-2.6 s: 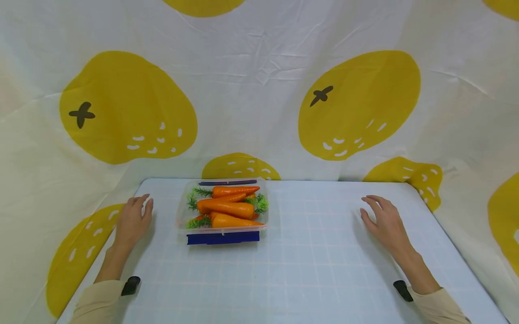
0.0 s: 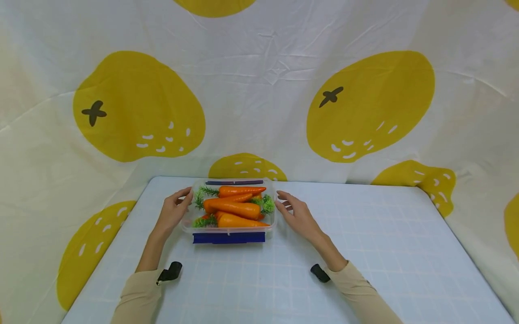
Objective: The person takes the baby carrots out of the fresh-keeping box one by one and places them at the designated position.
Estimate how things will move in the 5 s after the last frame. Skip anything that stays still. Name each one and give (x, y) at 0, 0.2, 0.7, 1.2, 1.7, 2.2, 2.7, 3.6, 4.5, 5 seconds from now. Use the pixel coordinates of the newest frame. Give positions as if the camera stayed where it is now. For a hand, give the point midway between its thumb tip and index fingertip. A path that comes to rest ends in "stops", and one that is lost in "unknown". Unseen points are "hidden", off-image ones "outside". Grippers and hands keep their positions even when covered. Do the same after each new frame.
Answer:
clear plastic box with blue clips: (230, 211) (230, 211) (232, 212) (239, 214) (247, 218) (257, 224) (265, 229) stops
orange carrot with green top: (235, 209) (235, 209) (235, 209) (235, 209) (235, 209) (235, 209) (235, 209) (235, 209) (264, 229) (267, 216)
left hand: (189, 191) (189, 192) (190, 192) (197, 195) (203, 199) (213, 203) (221, 206) stops
right hand: (274, 199) (274, 199) (274, 200) (282, 204) (290, 208) (302, 215) (313, 222) (300, 214) (275, 233) (277, 223)

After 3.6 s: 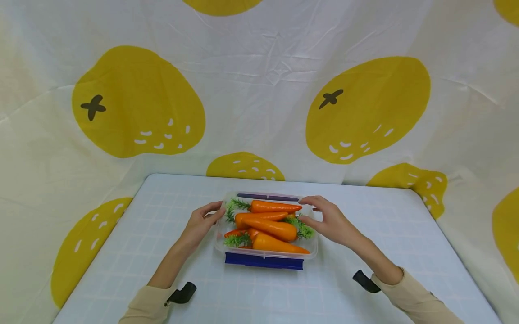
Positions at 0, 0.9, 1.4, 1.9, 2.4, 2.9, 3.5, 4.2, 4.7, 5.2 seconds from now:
orange carrot with green top: (272, 228) (269, 226) (272, 213) (291, 189) (324, 187) (335, 197) (328, 208) (322, 209) stops
right hand: (299, 213) (274, 232) (276, 222) (294, 199) (328, 192) (339, 201) (333, 211) (328, 212) (327, 213) (319, 203)

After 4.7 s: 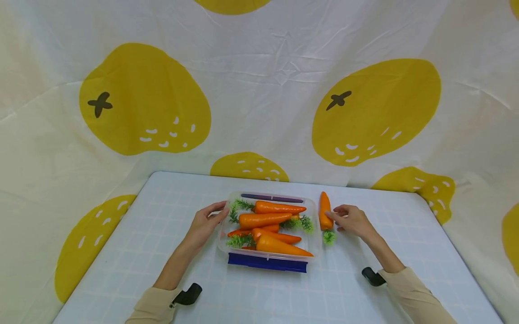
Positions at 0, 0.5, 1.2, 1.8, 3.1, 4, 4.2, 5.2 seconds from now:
orange carrot with green top: (280, 247) (280, 247) (280, 247) (274, 244) (291, 233) (328, 209) (335, 208) (346, 217)
right hand: (332, 216) (324, 205) (282, 224) (264, 240) (274, 221) (324, 189) (334, 188) (349, 201)

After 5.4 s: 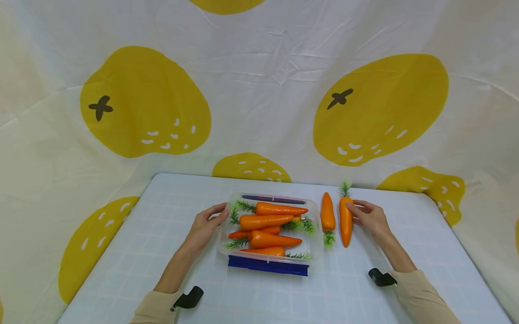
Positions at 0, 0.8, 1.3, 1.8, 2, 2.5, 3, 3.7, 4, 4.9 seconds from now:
orange carrot with green top: (263, 221) (263, 221) (263, 221) (263, 221) (263, 221) (263, 221) (260, 221) (260, 222) (260, 222) (274, 211)
right hand: (352, 204) (351, 203) (338, 199) (308, 203) (295, 204) (267, 212) (258, 220) (256, 225) (257, 225) (275, 213)

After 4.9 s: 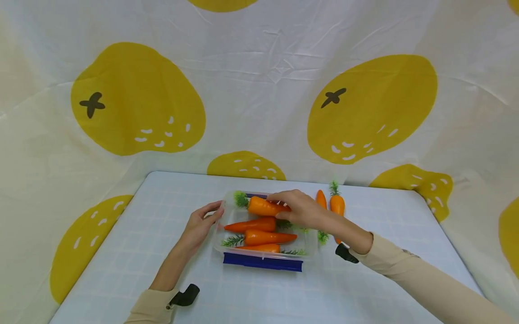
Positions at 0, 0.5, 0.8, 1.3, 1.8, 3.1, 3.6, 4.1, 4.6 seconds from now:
orange carrot with green top: (269, 209) (289, 199) (305, 195) (333, 196) (348, 202) (355, 216) stops
right hand: (270, 210) (291, 203) (308, 199) (333, 198) (351, 202) (358, 216) (358, 215) (350, 208) (326, 202)

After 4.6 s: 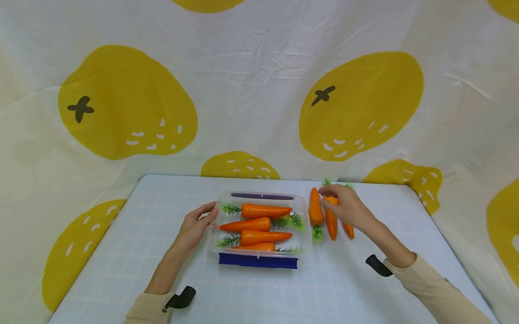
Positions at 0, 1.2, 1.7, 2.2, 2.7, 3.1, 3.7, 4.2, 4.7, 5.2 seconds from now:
orange carrot with green top: (264, 212) (264, 212) (261, 211) (264, 210) (277, 199) (295, 191) (329, 191) (354, 199) (364, 213) (364, 216)
right hand: (319, 199) (260, 212) (262, 214) (266, 213) (280, 202) (300, 196) (335, 196) (359, 201) (369, 213) (368, 218)

